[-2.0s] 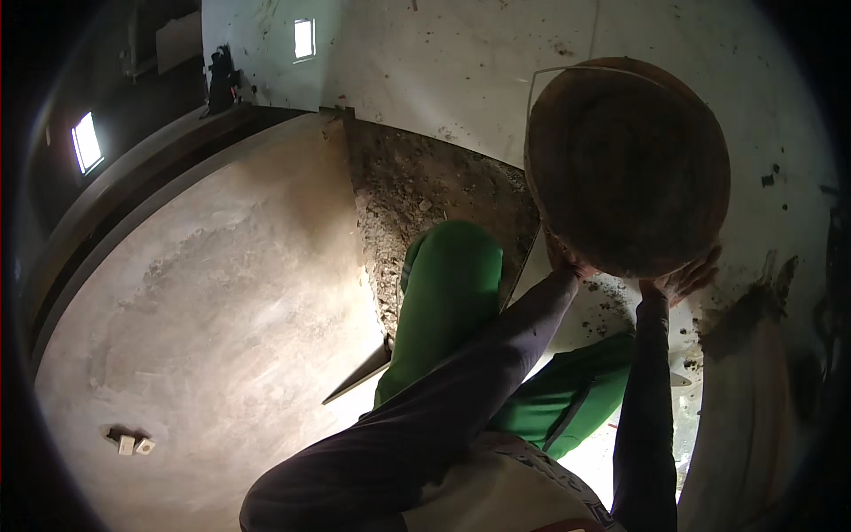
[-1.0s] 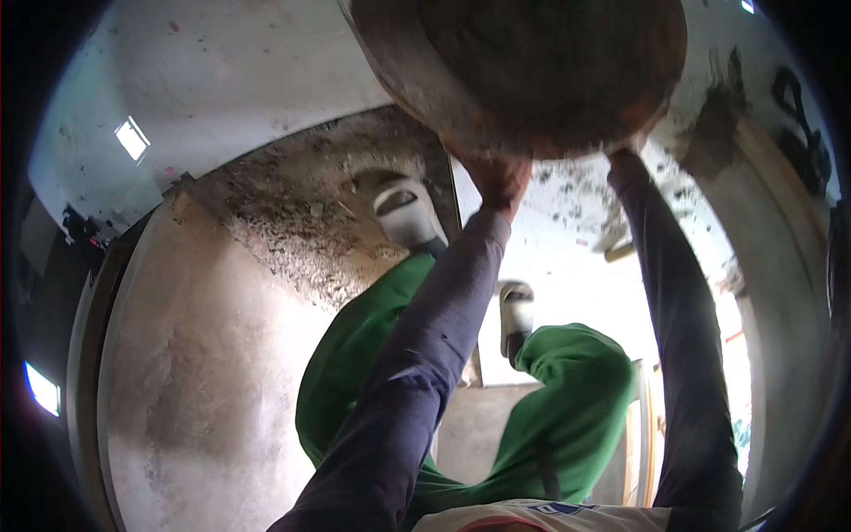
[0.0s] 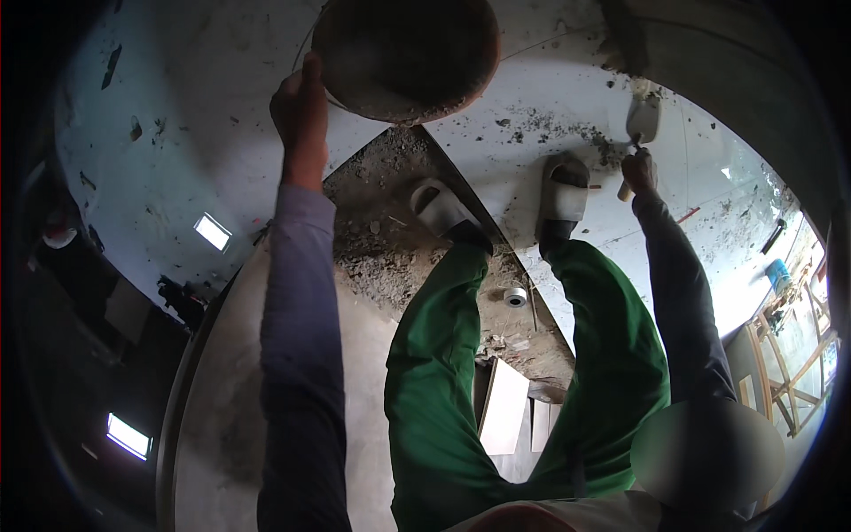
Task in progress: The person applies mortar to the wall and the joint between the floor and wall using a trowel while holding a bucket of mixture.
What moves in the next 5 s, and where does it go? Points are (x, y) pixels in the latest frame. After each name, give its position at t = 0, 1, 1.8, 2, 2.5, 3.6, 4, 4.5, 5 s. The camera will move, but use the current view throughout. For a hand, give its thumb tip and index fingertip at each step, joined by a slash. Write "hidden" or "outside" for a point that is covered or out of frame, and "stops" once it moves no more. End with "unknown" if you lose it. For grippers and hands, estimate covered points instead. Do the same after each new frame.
orange mortar bucket: (406, 53) (374, 358) (576, 418) (631, 406) (690, 377) (722, 363) (694, 378) (671, 406) (643, 405)
wooden-handled trowel: (640, 133) hidden hidden hidden (590, 433) (574, 470) (610, 458) (578, 458) (541, 459)
left hand: (309, 57)/(320, 72) (337, 433)/(348, 415) (556, 484)/(567, 483) (616, 476)/(621, 470) (694, 433)/(697, 425) (726, 407)/(726, 397) (700, 412)/(698, 406) (674, 435)/(671, 430) (649, 426)/(646, 421)
right hand: (626, 158)/(634, 157) (711, 468)/(723, 453) unknown

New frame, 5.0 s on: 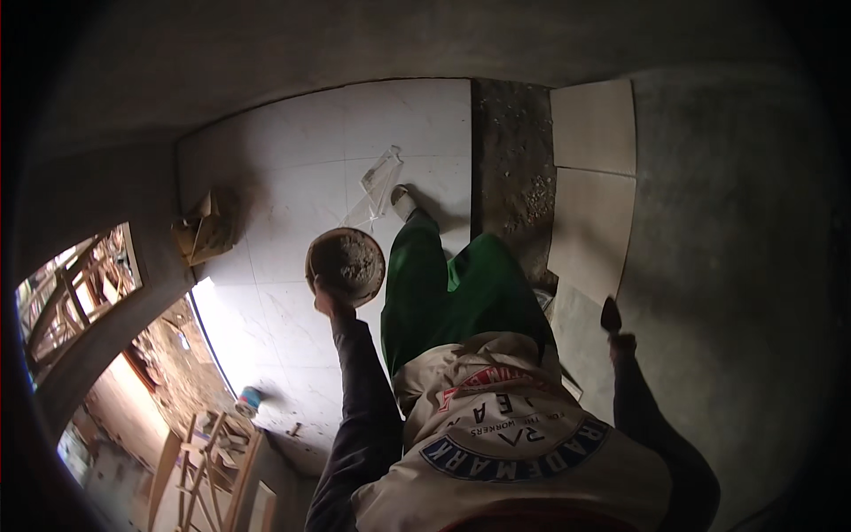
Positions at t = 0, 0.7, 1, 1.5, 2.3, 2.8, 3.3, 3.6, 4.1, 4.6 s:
orange mortar bucket: (346, 266) (368, 132) (370, 136) (368, 138) (346, 173) (348, 163) (351, 160) (351, 160) (351, 161) (365, 146)
wooden-handled trowel: (610, 322) (524, 136) (456, 118) (391, 121) (436, 125) (449, 103) (461, 84) (460, 84) (459, 83) (379, 121)
left hand: (317, 276)/(332, 275) (355, 137)/(369, 146) (345, 151)/(361, 158) (342, 149)/(354, 158) (316, 179)/(312, 179) (319, 168)/(311, 165) (321, 164)/(314, 163) (316, 165)/(319, 167) (316, 165)/(318, 168) (331, 145)/(337, 148)
right hand: (611, 333)/(614, 346) (543, 155)/(548, 156) (473, 126)/(477, 123) (404, 121)/(406, 115) (449, 121)/(454, 123) (490, 112)/(493, 107) (468, 93)/(470, 88) (482, 97)/(484, 89) (468, 92)/(469, 86) (399, 122)/(400, 116)

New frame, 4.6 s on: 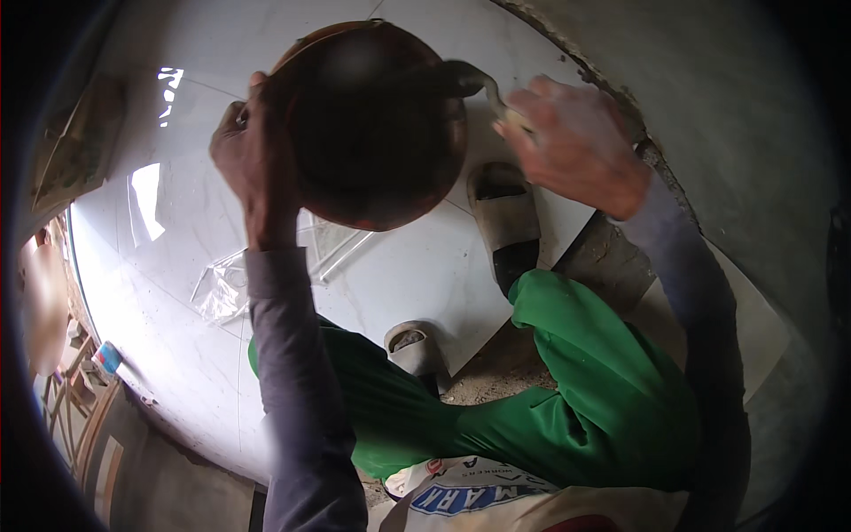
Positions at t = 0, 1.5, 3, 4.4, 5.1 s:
orange mortar bucket: (366, 126) (342, 131) (336, 133) (369, 133) (338, 140)
wooden-handled trowel: (459, 80) (603, 94) (633, 139) (474, 77) (501, 84)
left hand: (260, 74)/(284, 90) (232, 102)/(253, 118) (234, 108)/(243, 114) (267, 88)/(291, 121) (226, 133)/(255, 142)
right hand: (514, 126)/(523, 109) (613, 137)/(621, 134) (639, 173)/(649, 164) (517, 123)/(530, 105) (549, 84)/(547, 107)

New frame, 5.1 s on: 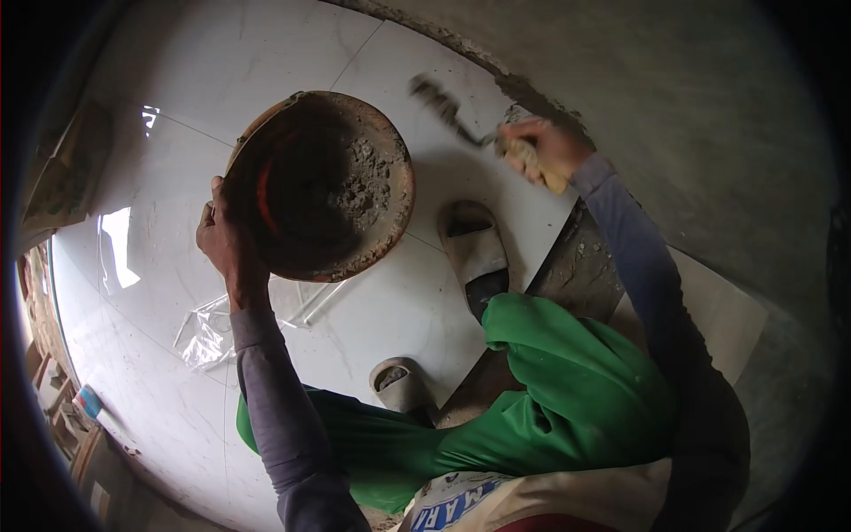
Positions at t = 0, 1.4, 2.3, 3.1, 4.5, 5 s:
orange mortar bucket: (319, 186) (330, 179) (269, 199) (281, 185) (274, 188) (273, 187)
wooden-handled trowel: (463, 128) (495, 72) (430, 101) (487, 73) (495, 85) (537, 112)
left hand: (218, 176)/(243, 186) (229, 154)/(256, 173) (178, 185)/(200, 197) (184, 164)/(205, 179) (204, 179)/(198, 189) (204, 187)/(192, 194)
right hand: (505, 124)/(504, 145) (509, 116)/(509, 112) (465, 100)/(466, 129) (507, 106)/(517, 108) (494, 125)/(504, 125) (546, 147)/(554, 137)

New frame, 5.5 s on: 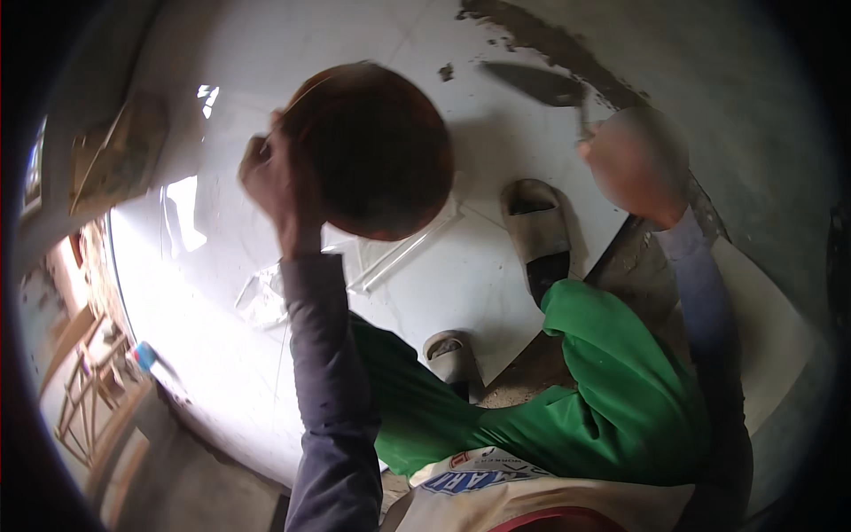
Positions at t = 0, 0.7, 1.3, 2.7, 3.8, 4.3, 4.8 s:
orange mortar bucket: (367, 152) (339, 168) (338, 162) (338, 163) (328, 173) (325, 173) (320, 186)
wooden-handled trowel: (558, 90) (408, 140) (472, 36) (503, 22) (379, 190) (396, 75) (458, 33)
left hand: (277, 113)/(296, 139) (243, 159)/(270, 176) (242, 152)/(266, 170) (242, 155)/(265, 162) (249, 159)/(275, 181) (241, 181)/(267, 189) (231, 180)/(257, 184)
right hand: (583, 161)/(580, 142) (447, 134)/(473, 148) (492, 70)/(497, 62) (511, 65)/(520, 65) (404, 198)/(443, 203) (419, 55)/(442, 70) (465, 75)/(470, 59)

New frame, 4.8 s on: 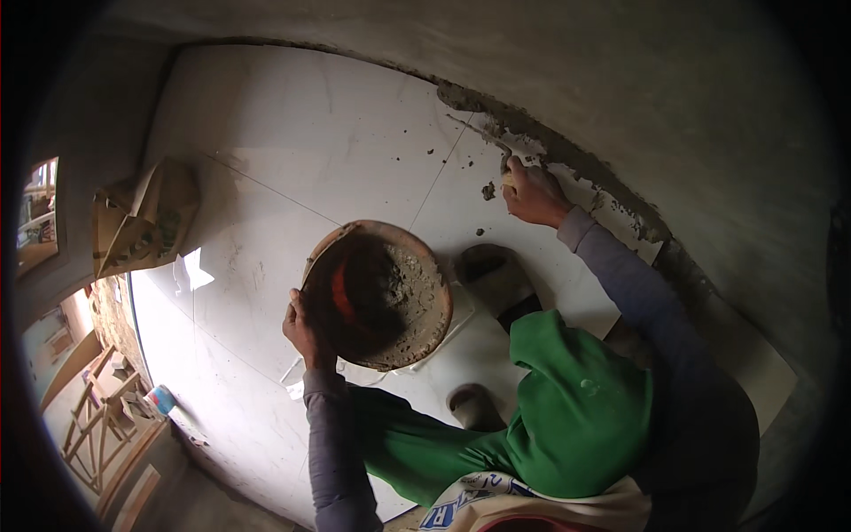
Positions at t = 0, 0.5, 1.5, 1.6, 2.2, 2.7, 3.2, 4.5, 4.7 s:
orange mortar bucket: (376, 294) (375, 280) (390, 270) (393, 270) (365, 271) (304, 283) stops
wooden-handled trowel: (495, 141) (487, 112) (432, 213) (427, 225) (390, 279) (421, 155) (444, 94) (499, 109) (497, 114)
left hand: (290, 287)/(313, 287) (289, 269)/(312, 267) (296, 255)/(321, 263) (300, 253)/(325, 264) (280, 271)/(294, 269) (241, 302)/(257, 291) stops
right hand: (502, 187)/(505, 167) (503, 160)/(512, 158) (503, 236)/(507, 216) (493, 246)/(498, 226) (428, 303)/(453, 290) (443, 150)/(453, 164) (458, 133)/(468, 130) (509, 158)/(514, 156) (504, 163)/(512, 166)

